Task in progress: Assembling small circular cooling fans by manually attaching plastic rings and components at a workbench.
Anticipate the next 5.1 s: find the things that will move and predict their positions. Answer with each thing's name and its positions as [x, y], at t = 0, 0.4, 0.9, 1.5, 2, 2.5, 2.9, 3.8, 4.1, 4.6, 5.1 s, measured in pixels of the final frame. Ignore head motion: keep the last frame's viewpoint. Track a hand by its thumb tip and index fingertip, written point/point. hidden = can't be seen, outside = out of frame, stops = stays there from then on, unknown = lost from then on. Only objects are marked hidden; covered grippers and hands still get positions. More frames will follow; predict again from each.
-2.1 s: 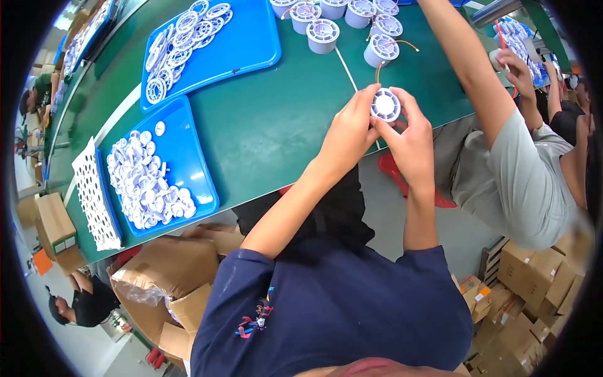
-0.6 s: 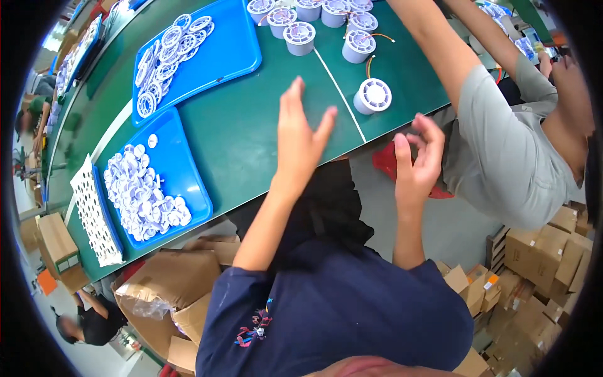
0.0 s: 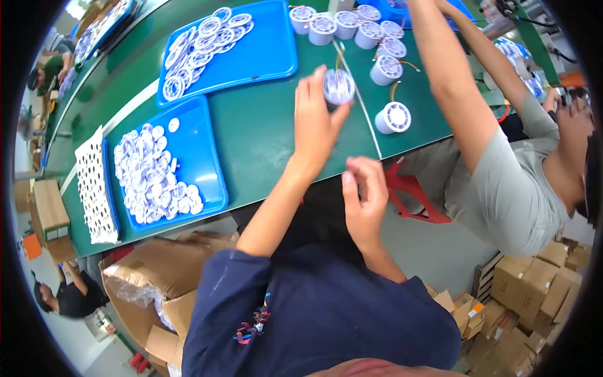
white cylindrical fan with wire: [338, 88] [281, 158] [293, 166] [271, 153] [272, 152] [273, 151] [269, 154] stops
small white round cap: [173, 124] [173, 124] [173, 124] [261, 156] [274, 148] [272, 147] [271, 152] stops
white spoked plastic ring: hidden hidden hidden hidden hidden hidden hidden [297, 126] [301, 128] [273, 156] [276, 154]
left hand: [344, 104]/[324, 70] [297, 172]/[270, 136] [314, 173]/[284, 139] [296, 160]/[265, 137] [294, 160]/[265, 136] [294, 157]/[266, 134] [292, 161]/[263, 138] [292, 167]/[263, 143] [292, 171]/[260, 143] [291, 167]/[261, 144] [294, 161]/[262, 138]
right hand: [344, 171]/[349, 157] [286, 129]/[286, 130] [191, 122]/[183, 117] [275, 139]/[279, 141] [289, 155]/[283, 142] [285, 154]/[284, 141] [238, 83]/[234, 74] [298, 140]/[301, 102] [299, 144]/[300, 112] [267, 172]/[275, 139] [274, 172]/[278, 137]

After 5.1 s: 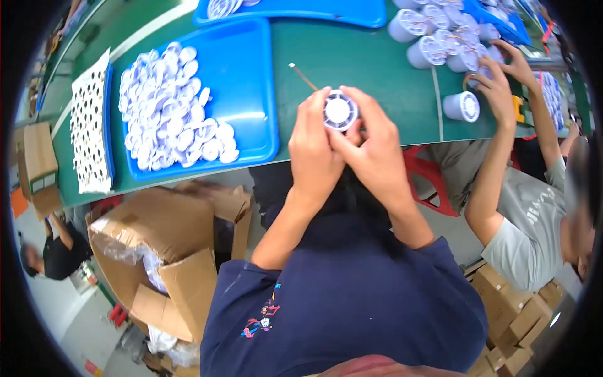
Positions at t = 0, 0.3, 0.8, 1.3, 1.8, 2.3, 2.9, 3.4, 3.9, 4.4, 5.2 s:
white cylindrical fan with wire: [339, 111] [419, 101] [426, 105] stops
white cylindrical fan with wire: [426, 53] [426, 53] [438, 49] [322, 92] [337, 112] [349, 129] [348, 112] [345, 112] [339, 110] [333, 116] [334, 113]
small white round cap: [338, 110] [418, 100] [426, 104] hidden hidden hidden hidden hidden hidden hidden hidden
white spoked plastic ring: [339, 110] [418, 100] [426, 104] hidden hidden hidden hidden hidden hidden hidden hidden
small white round cap: hidden hidden hidden hidden hidden [208, 94] [355, 107] [347, 108] [341, 110] [334, 115] [335, 113]
white spoked plastic ring: hidden hidden hidden hidden hidden hidden hidden hidden outside [352, 71] [332, 112]
left hand: [356, 122]/[328, 88] [423, 117]/[412, 79] [429, 122]/[421, 82] [331, 118]/[306, 75] [348, 124]/[324, 84] [362, 134]/[345, 97] [354, 128]/[335, 92] [354, 127]/[332, 92] [353, 124]/[327, 92] [348, 128]/[322, 94] [339, 136]/[313, 90]
right hand: [334, 130]/[347, 91] [427, 90]/[432, 72] [439, 61]/[446, 53] [335, 117]/[325, 98] [343, 66]/[340, 65] [216, 97]/[207, 92] [356, 119]/[357, 105] [350, 118]/[349, 108] outside [351, 82]/[370, 65] [337, 135]/[335, 92]

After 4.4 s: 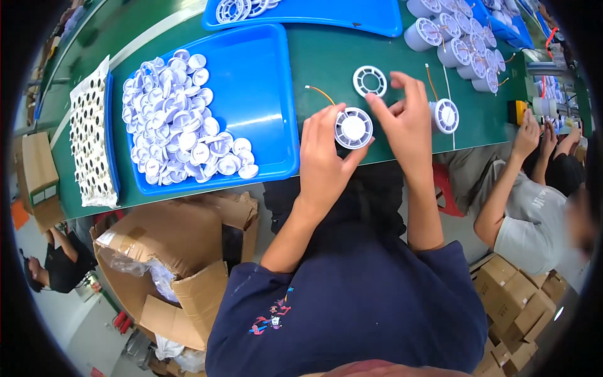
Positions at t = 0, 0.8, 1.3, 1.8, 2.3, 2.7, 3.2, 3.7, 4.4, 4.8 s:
white cylindrical fan with wire: [444, 116] [444, 116] [444, 116] [444, 116] [505, 145] [514, 139] [514, 139] hidden hidden hidden
white cylindrical fan with wire: [352, 128] [355, 126] [355, 128] [354, 125] [437, 116] [437, 116] [435, 115] [461, 121] [489, 128] [489, 128]
white cylindrical fan with wire: [454, 53] [454, 53] [454, 53] [454, 53] [454, 53] [454, 53] [454, 53] [454, 53] [369, 111] [360, 129]
small white round cap: [353, 127] [356, 126] [355, 128] [354, 125] [442, 116] [442, 116] [438, 115] hidden hidden hidden
white spoked plastic ring: [369, 82] [355, 126] [355, 128] [354, 125] [442, 116] [442, 116] [438, 115] hidden hidden hidden
left hand: [367, 140]/[343, 107] [358, 148]/[335, 103] [364, 145]/[339, 103] [370, 136]/[347, 100] [496, 154]/[500, 123] [483, 158]/[486, 111] [428, 131]/[418, 92] [482, 134]/[485, 115] [377, 126]/[362, 82] [372, 140]/[356, 103]
right hand: [370, 94]/[388, 77] [360, 149]/[361, 107] [358, 149]/[363, 112] [355, 154]/[373, 110] [471, 173]/[480, 163] [450, 176]/[459, 168] [454, 151]/[459, 141] [470, 83]/[480, 69] [386, 117]/[393, 108] [355, 74]/[362, 70]

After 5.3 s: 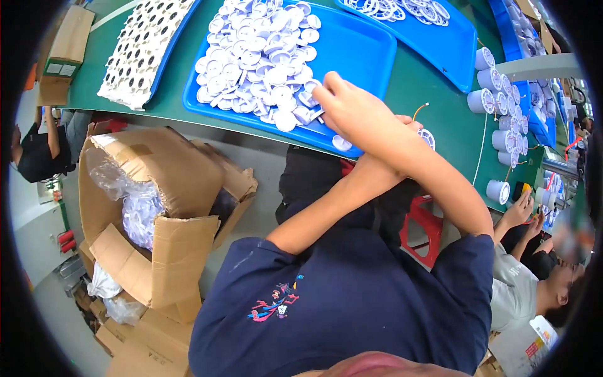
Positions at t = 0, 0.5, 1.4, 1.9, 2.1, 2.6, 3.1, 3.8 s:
white cylindrical fan with wire: [425, 140] [423, 140] [420, 140] [420, 146] [415, 146] [425, 140] [438, 139] [446, 146]
small white round cap: [312, 91] [363, 88] [427, 140] [419, 148] [413, 148] [422, 144] [433, 142] [438, 145]
white spoked plastic ring: hidden hidden hidden hidden [425, 20] [458, 56] [436, 139] [438, 146]
left hand: [419, 159]/[418, 124] [415, 158]/[415, 119] [416, 155]/[419, 121] [409, 163]/[414, 125] [406, 165]/[413, 126] [412, 161]/[423, 123] [417, 162]/[429, 115] [440, 160]/[444, 123]
right hand: [327, 115]/[321, 98] [372, 96]/[379, 83] [426, 151]/[431, 143] [430, 22]/[433, 14] [420, 29]/[425, 22] [453, 74]/[460, 65] [434, 162]/[448, 122] [434, 160]/[448, 128]

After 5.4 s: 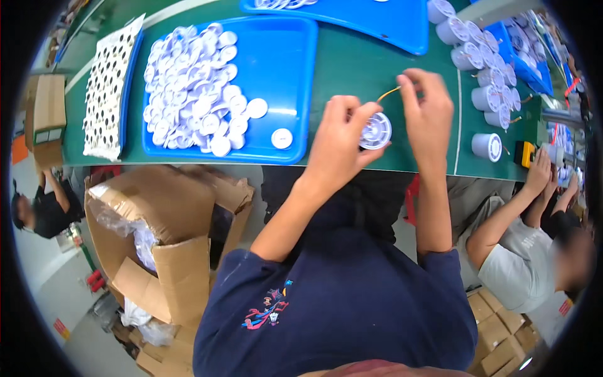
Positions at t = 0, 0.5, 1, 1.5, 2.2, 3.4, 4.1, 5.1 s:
white cylindrical fan with wire: [374, 131] [381, 135] [379, 137] [385, 132] [380, 130] [378, 132] [387, 130] [480, 143]
white cylindrical fan with wire: [486, 98] [486, 98] [486, 98] [486, 98] [486, 98] [486, 98] [486, 98] [396, 120]
small white round cap: [282, 139] [332, 128] [384, 119] [393, 131] [384, 129] [378, 134] [384, 128] hidden
left hand: [378, 144]/[373, 105] [384, 152]/[379, 110] [381, 151]/[380, 113] [383, 148]/[381, 109] [384, 148]/[377, 109] [378, 149]/[374, 108] [396, 147]/[387, 107] [389, 138]/[394, 97]
right hand: [395, 83]/[397, 78] [296, 169]/[296, 152] [383, 132]/[383, 128] [391, 140]/[395, 126] [395, 100]/[397, 89] [381, 143]/[398, 109] [383, 149]/[396, 112] [407, 136]/[416, 119]

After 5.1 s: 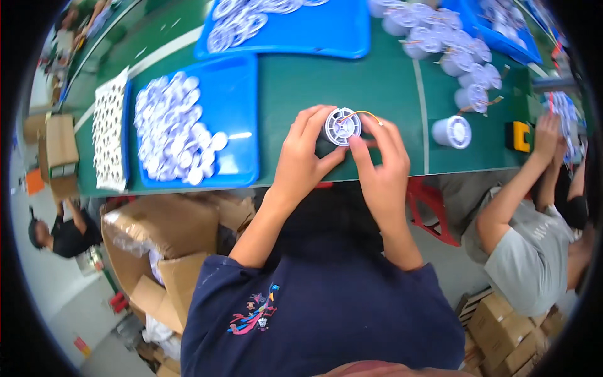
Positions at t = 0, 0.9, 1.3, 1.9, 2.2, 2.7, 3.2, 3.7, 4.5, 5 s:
white cylindrical fan with wire: [342, 127] [336, 133] [334, 136] [334, 135] [335, 133] [332, 138] [332, 145] [346, 144] [339, 139] [434, 128]
small white round cap: [219, 141] [259, 121] [323, 134] [322, 133] [325, 132] [325, 138] [325, 143] [340, 143] [333, 139] [434, 128]
white spoked plastic ring: hidden hidden hidden hidden hidden hidden outside [351, 7] [333, 139] [435, 128]
left hand: [345, 145]/[336, 105] [331, 156]/[313, 122] [332, 155]/[316, 118] [333, 151]/[314, 116] [334, 150]/[316, 114] [336, 155]/[317, 121] [336, 162]/[311, 123] [348, 157]/[324, 124] [351, 152]/[316, 125] [431, 141]/[426, 105]
right hand: [354, 141]/[363, 122] [269, 129]/[263, 122] [332, 138]/[331, 128] [330, 141]/[330, 122] [330, 143]/[333, 125] outside outside [344, 14]/outside [325, 153]/[342, 120] [419, 131]/[440, 116]

